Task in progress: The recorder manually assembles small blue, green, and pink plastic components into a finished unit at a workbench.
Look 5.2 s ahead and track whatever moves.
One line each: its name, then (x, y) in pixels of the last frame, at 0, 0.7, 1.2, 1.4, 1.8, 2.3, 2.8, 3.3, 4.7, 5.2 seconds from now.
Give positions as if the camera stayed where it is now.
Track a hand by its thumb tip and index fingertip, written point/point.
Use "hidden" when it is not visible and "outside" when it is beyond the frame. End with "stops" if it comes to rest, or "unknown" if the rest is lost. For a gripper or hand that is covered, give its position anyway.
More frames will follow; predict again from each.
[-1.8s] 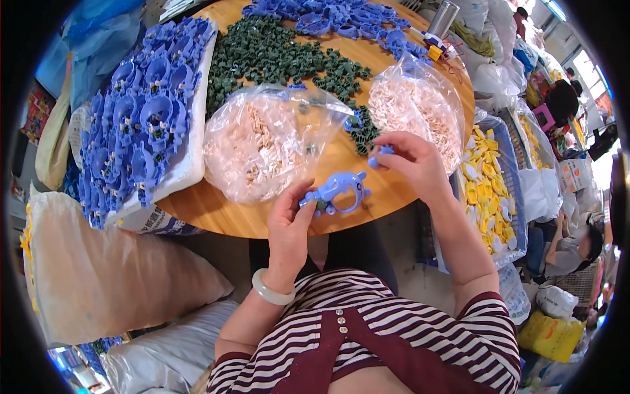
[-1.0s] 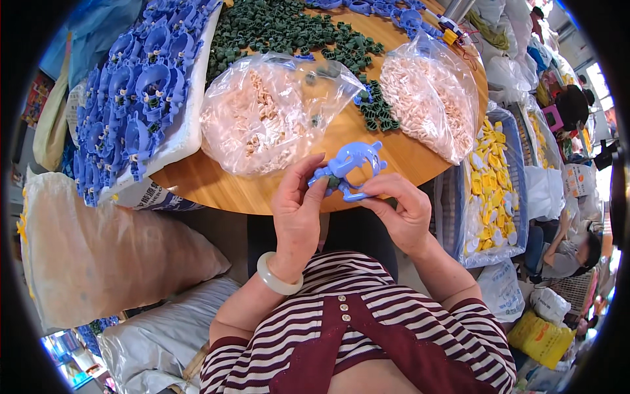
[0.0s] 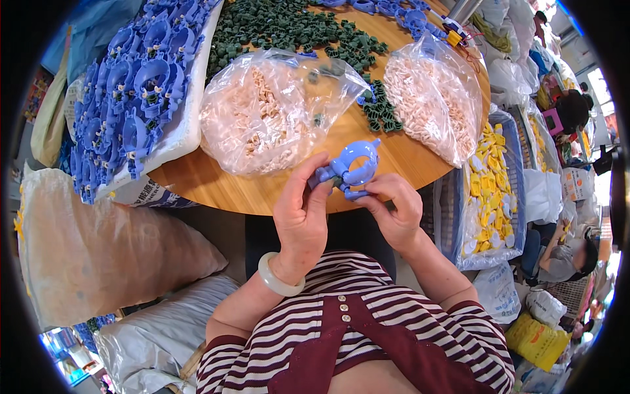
blue plastic toy shell: (349, 165) (347, 162) (347, 164) (348, 165) (349, 167) (351, 166) (356, 167) (356, 167) (175, 96) (93, 43)
left hand: (328, 182)/(323, 157) (322, 171)/(319, 149) (321, 172)/(318, 149) (322, 174)/(319, 151) (325, 180)/(320, 155) (328, 181)/(323, 157) (330, 181)/(329, 158) (333, 179)/(330, 154) (139, 111)/(145, 88) (87, 45)/(86, 37)
right hand: (358, 200)/(367, 188) (356, 203)/(362, 199) (361, 204)/(359, 195) (359, 202)/(358, 192) (362, 203)/(360, 198) (359, 200)/(360, 191) (359, 199)/(364, 191) (359, 198)/(363, 189) (385, 141)/(382, 124) (375, 141)/(371, 131)

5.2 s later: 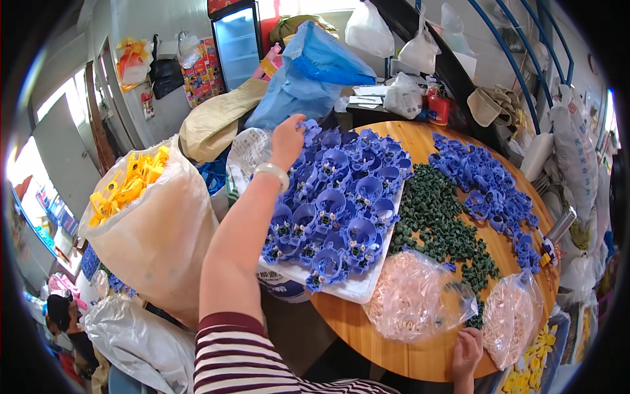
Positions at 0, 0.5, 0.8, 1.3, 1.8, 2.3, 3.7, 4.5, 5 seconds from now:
blue plastic toy shell: (308, 131) (327, 140) (329, 140) hidden hidden hidden hidden hidden hidden
blue plastic toy shell: hidden hidden hidden hidden hidden (491, 247) (434, 350) (440, 352) (439, 356)
blue plastic toy shell: hidden hidden hidden hidden (499, 244) (451, 267) (456, 271) stops
blue plastic toy shell: hidden hidden hidden hidden hidden (497, 244) (486, 252) stops
small dark green plastic insert: hidden hidden hidden hidden hidden hidden hidden (452, 359) (441, 366)
left hand: (303, 127)/(304, 118) (316, 143)/(321, 136) (317, 137)/(318, 131) (374, 353)/(390, 349) (381, 355)/(392, 350) (398, 358)/(407, 353) (425, 356)/(434, 340) (436, 359)/(443, 339) (432, 358)/(441, 343)
right hand: (460, 341)/(462, 335) (456, 343)/(457, 337) (461, 344)/(461, 339) (504, 250)/(505, 247) (500, 248)/(506, 237) (491, 255)/(491, 242) (461, 337)/(465, 330) (455, 367)/(457, 364) (440, 378)/(443, 372)

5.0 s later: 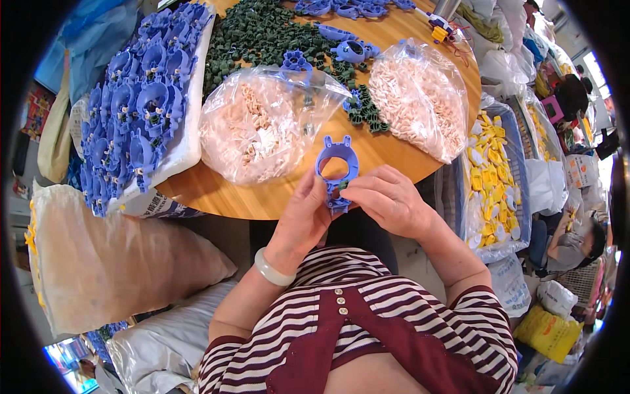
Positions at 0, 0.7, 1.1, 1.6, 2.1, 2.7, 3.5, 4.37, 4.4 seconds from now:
small dark green plastic insert: (344, 185) (336, 189) (336, 193) (338, 197) (343, 199) (339, 196) (336, 198) (330, 197) (331, 196)
left hand: (322, 180)/(332, 156) (326, 184)/(330, 154) (324, 185)/(329, 154) (321, 188)/(326, 156) (321, 189)/(326, 159) (329, 199)/(327, 159) (327, 201)/(329, 158) (315, 188)/(320, 157) (315, 187)/(320, 156)
right hand: (358, 202)/(347, 193) (354, 209)/(341, 199) (352, 207)/(346, 200) (351, 206)/(345, 187) (349, 208)/(353, 196) (345, 198)/(351, 194) (348, 199)/(350, 190) (382, 155)/(378, 147) (383, 148)/(379, 141)

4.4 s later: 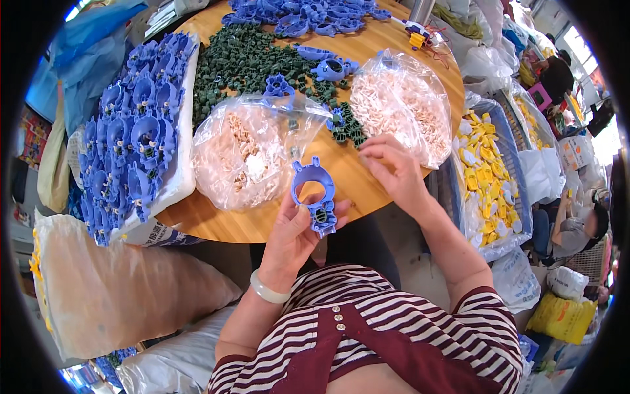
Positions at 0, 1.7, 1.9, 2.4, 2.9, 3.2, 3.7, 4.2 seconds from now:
blue plastic toy shell: (315, 195) (314, 206) (316, 205) (311, 204) (307, 214) (310, 221) (304, 208) (311, 196)
small dark green plastic insert: (321, 215) (318, 226) (320, 224) (314, 224) (313, 234) (315, 241) (310, 230) (316, 217)
small pale pink plastic peg: hidden hidden (263, 138) (307, 145) (298, 167) (263, 143) (326, 151) (328, 180)
left hand: (305, 208)/(308, 177) (296, 223)/(313, 185) (298, 221)/(315, 185) (294, 220)/(309, 184) (286, 230)/(303, 192) (293, 238)/(308, 200) (287, 225)/(301, 190) (293, 209)/(304, 180)
right hand: (369, 163)/(364, 157) (262, 148)/(257, 147) (267, 144)/(261, 137) (309, 152)/(309, 146) (305, 171)/(304, 163) (272, 146)/(265, 142) (334, 159)/(324, 147) (344, 179)/(333, 170)

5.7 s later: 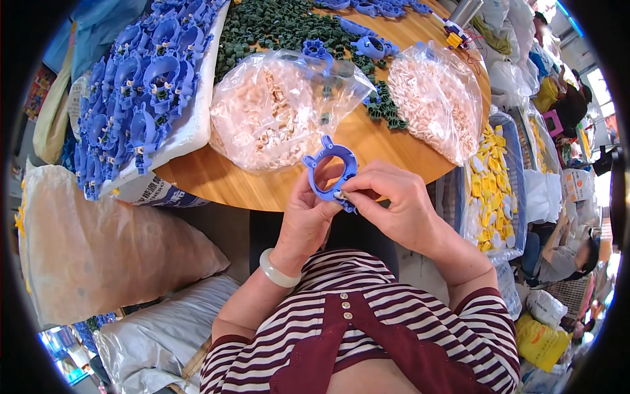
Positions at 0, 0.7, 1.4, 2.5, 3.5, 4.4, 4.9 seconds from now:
blue plastic toy shell: (333, 174) (336, 182) (335, 186) (336, 182) (339, 178) (356, 160) (345, 160)
small pale pink plastic peg: (340, 195) (345, 205) (345, 209) (340, 207) (349, 201) (355, 177) (341, 176)
small pale pink plastic peg: hidden hidden hidden hidden hidden (454, 120) (398, 164)
left hand: (341, 203)/(329, 155) (351, 221)/(330, 160) (350, 225)/(328, 161) (341, 217)/(332, 161) (349, 208)/(339, 162) (353, 174)/(357, 147) (333, 174)/(349, 147)
right hand: (356, 194)/(350, 186) (357, 209)/(350, 196) (355, 212)/(351, 199) (354, 208)/(349, 198) (366, 203)/(362, 193) (457, 122)/(458, 119) (407, 171)/(408, 163)

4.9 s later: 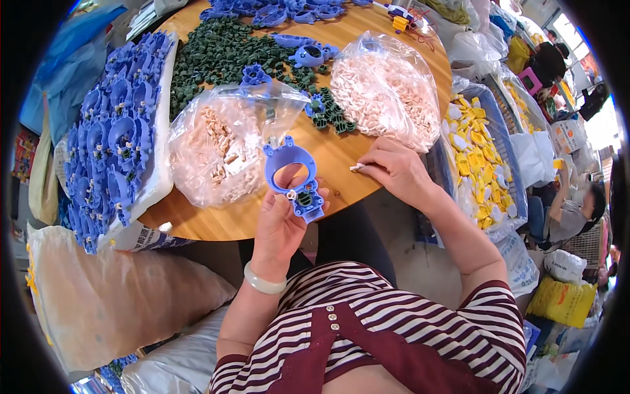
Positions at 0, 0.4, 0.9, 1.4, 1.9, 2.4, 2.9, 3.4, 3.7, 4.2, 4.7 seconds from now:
blue plastic toy shell: (292, 178) (294, 179) (295, 180) (298, 180) (299, 182) (300, 181) (301, 181) (302, 181) (301, 181) (304, 185) (308, 187)
small dark green plastic insert: (304, 199) (306, 199) (308, 200) (311, 203) (311, 204) (313, 204) (314, 204) (316, 203) (315, 203) (320, 206) (324, 205)
small pale pink plastic peg: (291, 195) (293, 196) (295, 197) (299, 200) (300, 201) (302, 201) (303, 201) (305, 201) (305, 202) (310, 207) (316, 209)
small pale pink plastic peg: (355, 167) (353, 171) (366, 160) (349, 179) (344, 174) (338, 189) (339, 192) (342, 191) (344, 189) (330, 190) (323, 193)
right hand: (367, 172)/(366, 164) (361, 175)/(357, 165) (368, 165)/(363, 160) (360, 169)/(353, 166) (356, 170)/(344, 167) (348, 181)/(337, 180) (349, 189)/(338, 183) (352, 189)/(344, 185) (354, 192)/(346, 181) (347, 191)/(342, 184) (340, 197)/(334, 190)

